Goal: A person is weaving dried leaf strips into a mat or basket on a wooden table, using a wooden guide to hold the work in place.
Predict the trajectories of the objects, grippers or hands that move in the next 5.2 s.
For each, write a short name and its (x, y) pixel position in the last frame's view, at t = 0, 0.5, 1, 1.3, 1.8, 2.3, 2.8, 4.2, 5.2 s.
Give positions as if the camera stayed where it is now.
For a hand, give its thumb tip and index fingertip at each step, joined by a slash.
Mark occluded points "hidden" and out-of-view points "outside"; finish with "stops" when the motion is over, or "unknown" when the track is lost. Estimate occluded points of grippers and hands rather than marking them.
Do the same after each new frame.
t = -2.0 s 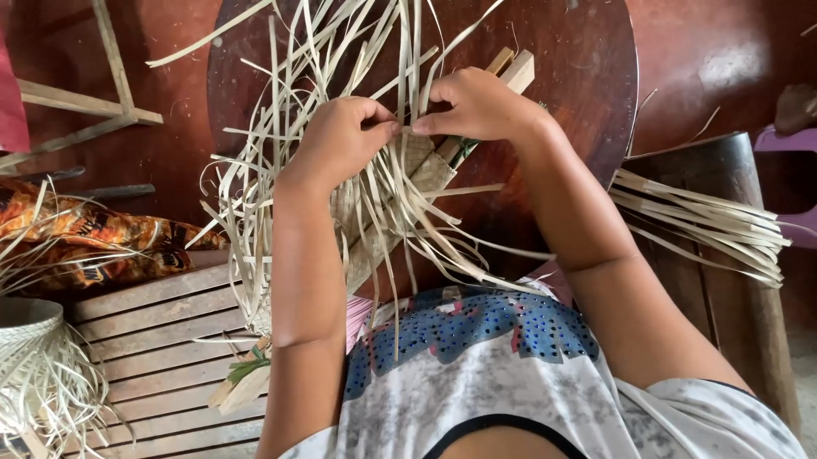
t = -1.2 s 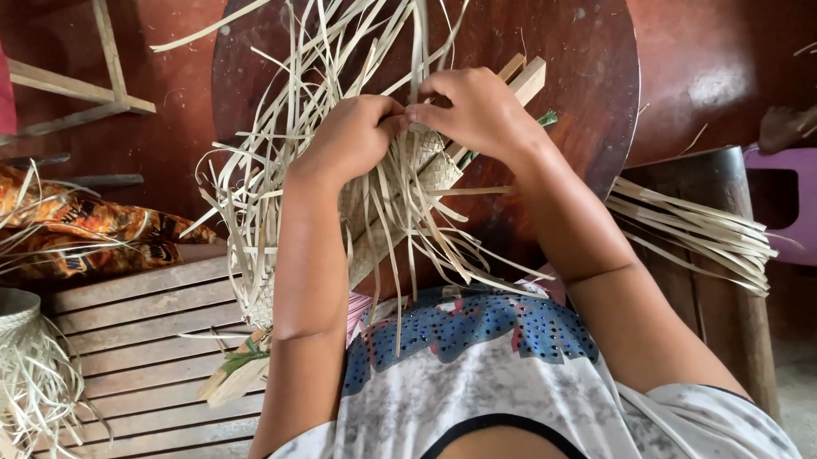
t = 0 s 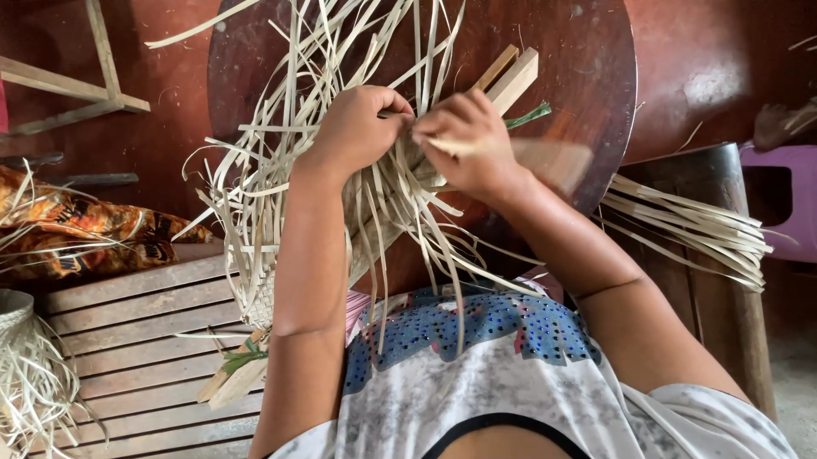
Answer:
left hand: (412, 129)/(416, 129) (410, 125)/(413, 129) (411, 120)/(415, 126) (409, 125)/(413, 126) (411, 125)/(416, 135) (419, 124)/(417, 121) (418, 125)/(416, 134) (435, 115)/(433, 110) (414, 117)/(409, 99)
right hand: (419, 140)/(417, 137) (429, 98)/(423, 96) (421, 141)/(415, 132) (420, 107)/(431, 104) (449, 57)/(464, 41) (413, 97)/(454, 98) (440, 131)/(420, 129) (432, 122)/(448, 101) (431, 121)/(439, 98)

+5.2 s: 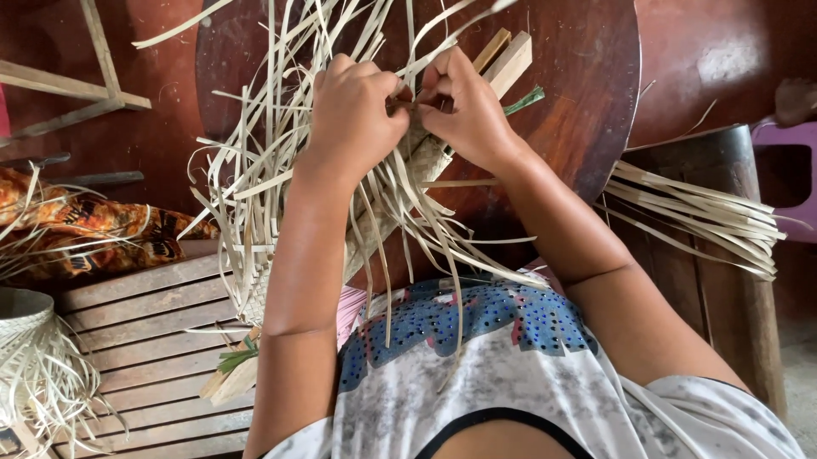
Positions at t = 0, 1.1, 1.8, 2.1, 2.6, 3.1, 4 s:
left hand: (405, 110)/(400, 92) (168, 52)/(150, 7) (402, 108)/(401, 114) (406, 110)/(399, 119) (413, 113)/(395, 119) (395, 98)/(400, 102) (398, 116)/(395, 114)
right hand: (422, 114)/(429, 90) (417, 106)/(421, 89) (424, 96)/(424, 80) (423, 108)/(422, 80) (426, 109)/(424, 81) (419, 108)/(427, 81) (408, 95)/(416, 94)

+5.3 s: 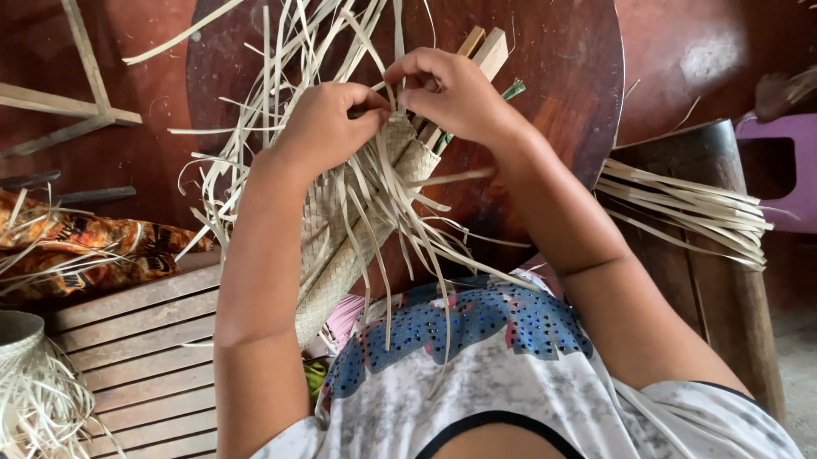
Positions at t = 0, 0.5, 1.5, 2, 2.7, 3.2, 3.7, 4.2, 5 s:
woven leaf mat tied to wooden guide: (351, 207) (350, 209) (344, 220) (344, 215) (342, 219) (339, 220) (336, 213) (339, 209) (341, 220)
left hand: (382, 119)/(391, 118) (383, 113)/(387, 129) (389, 131)/(392, 128) (385, 127)/(392, 122) (397, 118)/(396, 110) (395, 117)/(383, 113) (359, 204)/(365, 214) (355, 208)/(352, 213) (405, 124)/(375, 108)
right hand: (404, 96)/(389, 85) (386, 96)/(399, 101) (422, 72)/(421, 48) (397, 84)/(415, 49) (413, 103)/(413, 44) (416, 85)/(402, 60) (401, 44)/(383, 31) (387, 96)/(382, 52) (391, 111)/(376, 62)

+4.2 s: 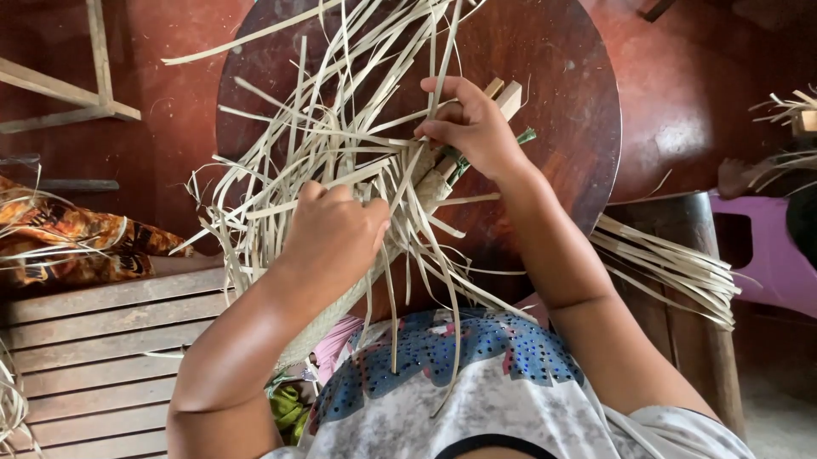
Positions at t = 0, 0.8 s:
left hand: (380, 225)/(376, 229) (443, 153)/(413, 136)

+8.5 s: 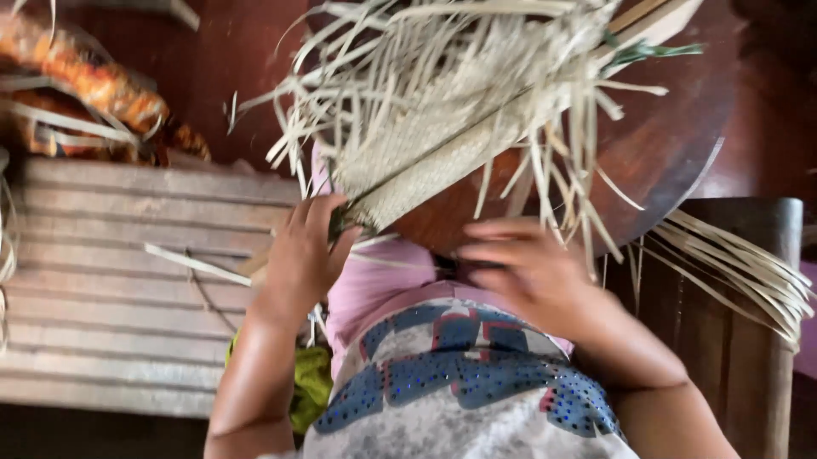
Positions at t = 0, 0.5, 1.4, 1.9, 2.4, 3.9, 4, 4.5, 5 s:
woven leaf mat tied to wooden guide: (453, 117) (466, 115) (481, 120) (490, 115) (496, 120) (498, 119) (503, 117) (516, 118) (519, 118)
left hand: (357, 230)/(344, 198) (370, 239)/(354, 206) (429, 285)/(401, 216) (425, 277)/(413, 217) (442, 281)/(432, 218) (314, 118)/(256, 123) (255, 81)/(164, 100) (448, 58)/(437, 78) (515, 49)/(533, 28)
right hand: (487, 270)/(477, 253) (423, 215)/(405, 180) (489, 258)/(498, 196) (503, 209)/(484, 179) (511, 182)/(496, 167) (500, 185)/(500, 155) (497, 183)/(500, 150) (486, 187)/(502, 172) (482, 196)/(487, 188)

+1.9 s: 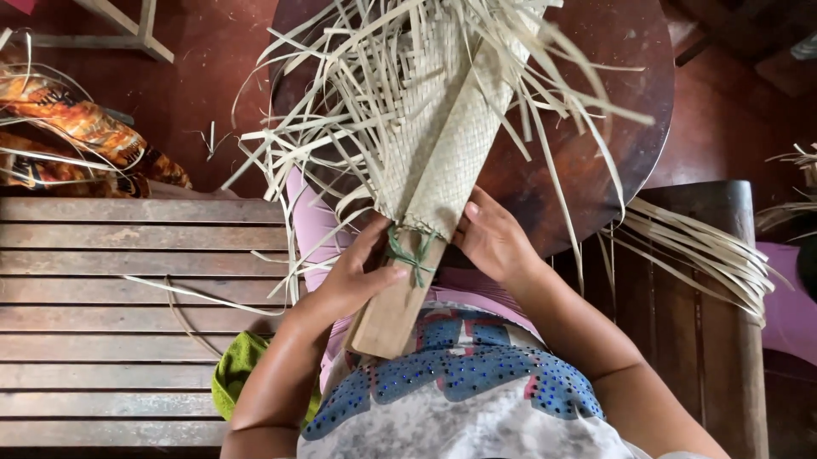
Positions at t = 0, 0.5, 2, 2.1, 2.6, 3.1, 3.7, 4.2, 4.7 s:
woven leaf mat tied to wooden guide: (449, 117) (457, 123) (461, 122) (464, 120) (475, 119) (476, 118) (521, 40) outside (356, 112)
left hand: (399, 276)/(386, 221) (416, 279)/(404, 220) (281, 131)/(226, 139) (223, 99)/(134, 122) (399, 63)/(392, 83) (464, 54)/(479, 34) (438, 103)/(455, 78) (439, 144)/(425, 67) (402, 153)/(406, 133)
right hand: (470, 205)/(452, 180) (479, 182)/(464, 169) (468, 184)/(467, 157) (463, 182)/(466, 152) (453, 186)/(467, 171) (451, 195)/(455, 188) (512, 98)/(552, 44) (519, 15)/outside (430, 170)/(414, 158)

